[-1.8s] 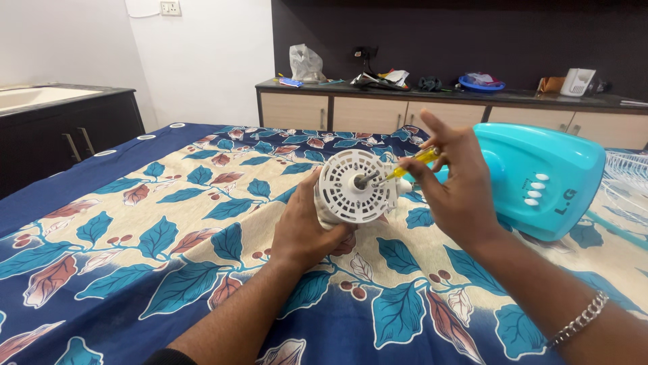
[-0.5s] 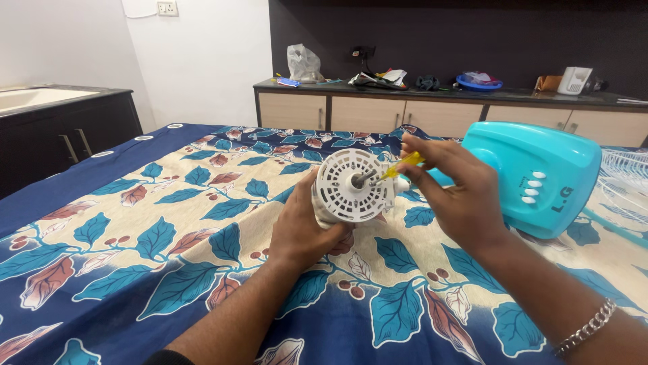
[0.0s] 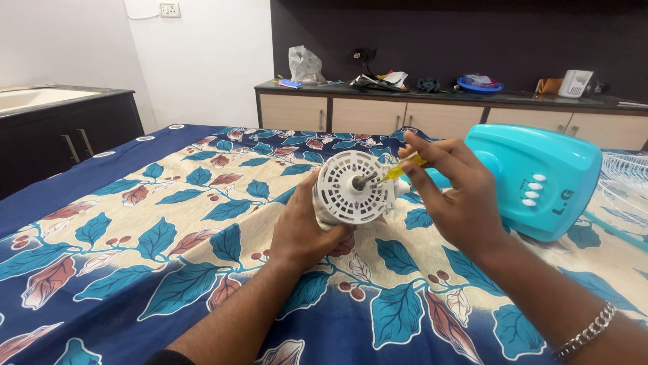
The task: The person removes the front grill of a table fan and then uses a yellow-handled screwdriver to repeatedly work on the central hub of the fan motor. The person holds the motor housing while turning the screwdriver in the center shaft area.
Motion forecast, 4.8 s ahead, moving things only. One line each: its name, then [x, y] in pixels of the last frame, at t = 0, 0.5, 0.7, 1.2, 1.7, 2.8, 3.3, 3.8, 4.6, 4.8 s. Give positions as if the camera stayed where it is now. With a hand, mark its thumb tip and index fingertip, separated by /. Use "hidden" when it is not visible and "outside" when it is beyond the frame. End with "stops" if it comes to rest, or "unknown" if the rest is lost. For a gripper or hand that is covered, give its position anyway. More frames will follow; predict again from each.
right hand: [404, 171]/[404, 134] [402, 173]/[403, 129] [397, 180]/[404, 139] [388, 182]/[398, 142] [390, 186]/[399, 147] [390, 187]/[399, 147] [395, 184]/[405, 146] [401, 180]/[396, 134] [389, 177]/[392, 131] [391, 176]/[390, 130]

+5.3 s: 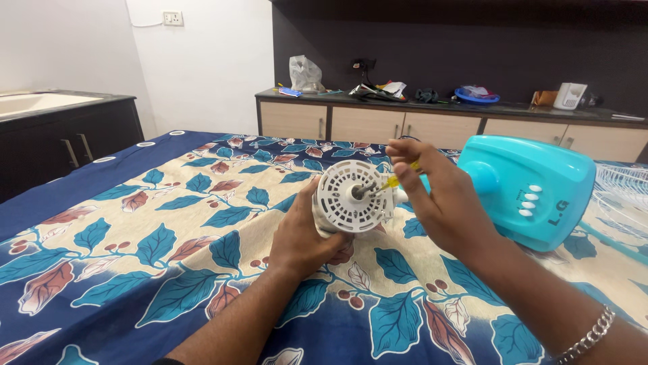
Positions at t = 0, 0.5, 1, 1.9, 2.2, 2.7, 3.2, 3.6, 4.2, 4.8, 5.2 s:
yellow-handled screwdriver: [395, 180] [393, 180] [392, 189] [393, 185] [392, 179] [394, 187] [395, 184] [394, 190] [385, 191] [390, 187] [386, 178]
right hand: [401, 167]/[398, 147] [398, 175]/[412, 175] [383, 180]/[393, 189] [387, 189]/[409, 191] [394, 192]/[392, 175] [405, 193]/[426, 185] [398, 195]/[393, 175] [398, 195]/[415, 194] [388, 189]/[422, 211] [395, 179]/[420, 192] [373, 187]/[379, 177]

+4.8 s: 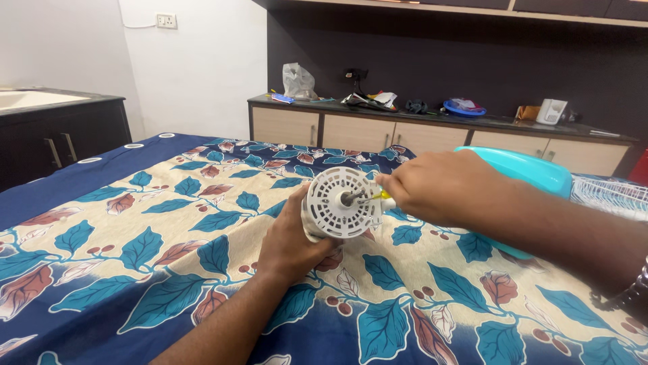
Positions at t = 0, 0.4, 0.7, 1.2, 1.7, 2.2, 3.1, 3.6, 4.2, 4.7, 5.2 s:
yellow-handled screwdriver: [382, 195] [378, 185] [381, 187] [383, 197] [386, 191] [387, 196] [396, 189] [391, 288] [399, 262] [411, 158] [379, 180]
right hand: [387, 187]/[411, 200] [366, 195]/[372, 185] [381, 199]/[370, 188] [386, 196]/[408, 207] [389, 202]/[377, 191] [382, 202]/[398, 199] [400, 161]/[400, 166] [384, 310]/[401, 290] [413, 270]/[422, 280] [426, 156]/[427, 150] [377, 193]/[379, 175]

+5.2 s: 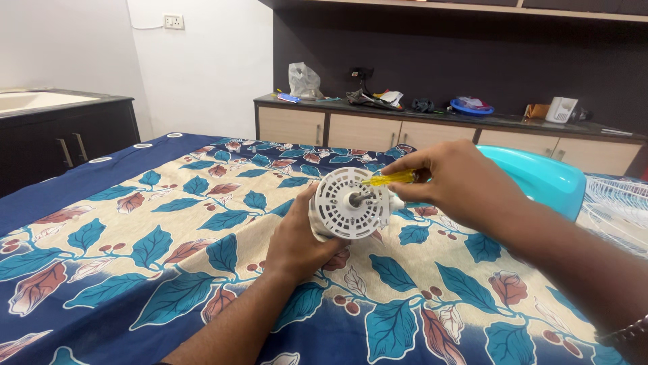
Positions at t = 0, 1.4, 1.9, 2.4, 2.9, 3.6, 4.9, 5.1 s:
yellow-handled screwdriver: [388, 179] [378, 174] [368, 172] [369, 168] [369, 171] [367, 170] [379, 166] [379, 166]
right hand: [386, 192]/[388, 175] [374, 166]/[390, 169] [365, 171]/[379, 167] [369, 169]/[362, 154] [373, 167]/[379, 151] [364, 149]/[373, 154] [377, 152]/[389, 161] [376, 150]/[386, 161]

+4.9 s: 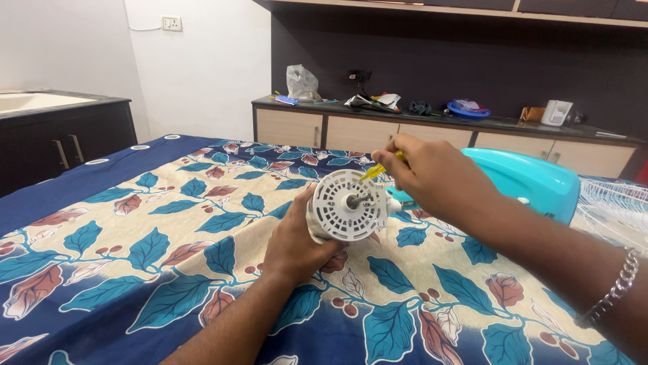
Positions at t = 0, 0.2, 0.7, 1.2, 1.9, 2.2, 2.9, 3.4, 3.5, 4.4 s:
yellow-handled screwdriver: [378, 169] [377, 169] [371, 182] [374, 183] [367, 179] [368, 177] [368, 174] [373, 169] [371, 167] [377, 171]
right hand: [375, 155]/[387, 164] [375, 153]/[384, 164] [370, 173]/[381, 176] [379, 178]/[390, 176] [361, 187]/[376, 174] [376, 185]/[367, 172] [361, 168]/[385, 152] [373, 170]/[368, 137] [375, 169]/[367, 134] [387, 169]/[382, 146]

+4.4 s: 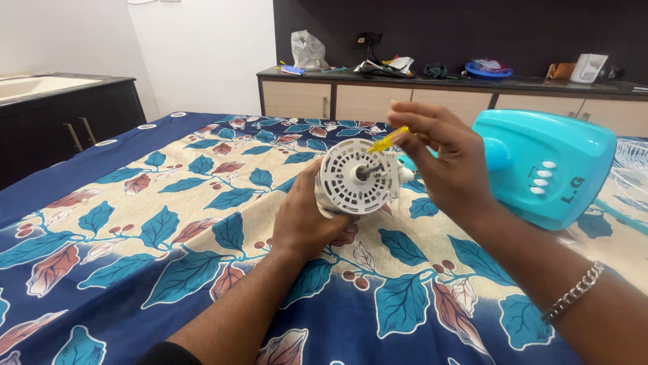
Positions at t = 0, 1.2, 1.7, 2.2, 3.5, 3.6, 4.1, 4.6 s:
right hand: [397, 138]/[391, 112] [397, 134]/[391, 102] [389, 141]/[389, 104] [381, 147]/[378, 115] [379, 149]/[379, 112] [384, 144]/[381, 105] [384, 142]/[384, 105] [383, 147]/[381, 113]

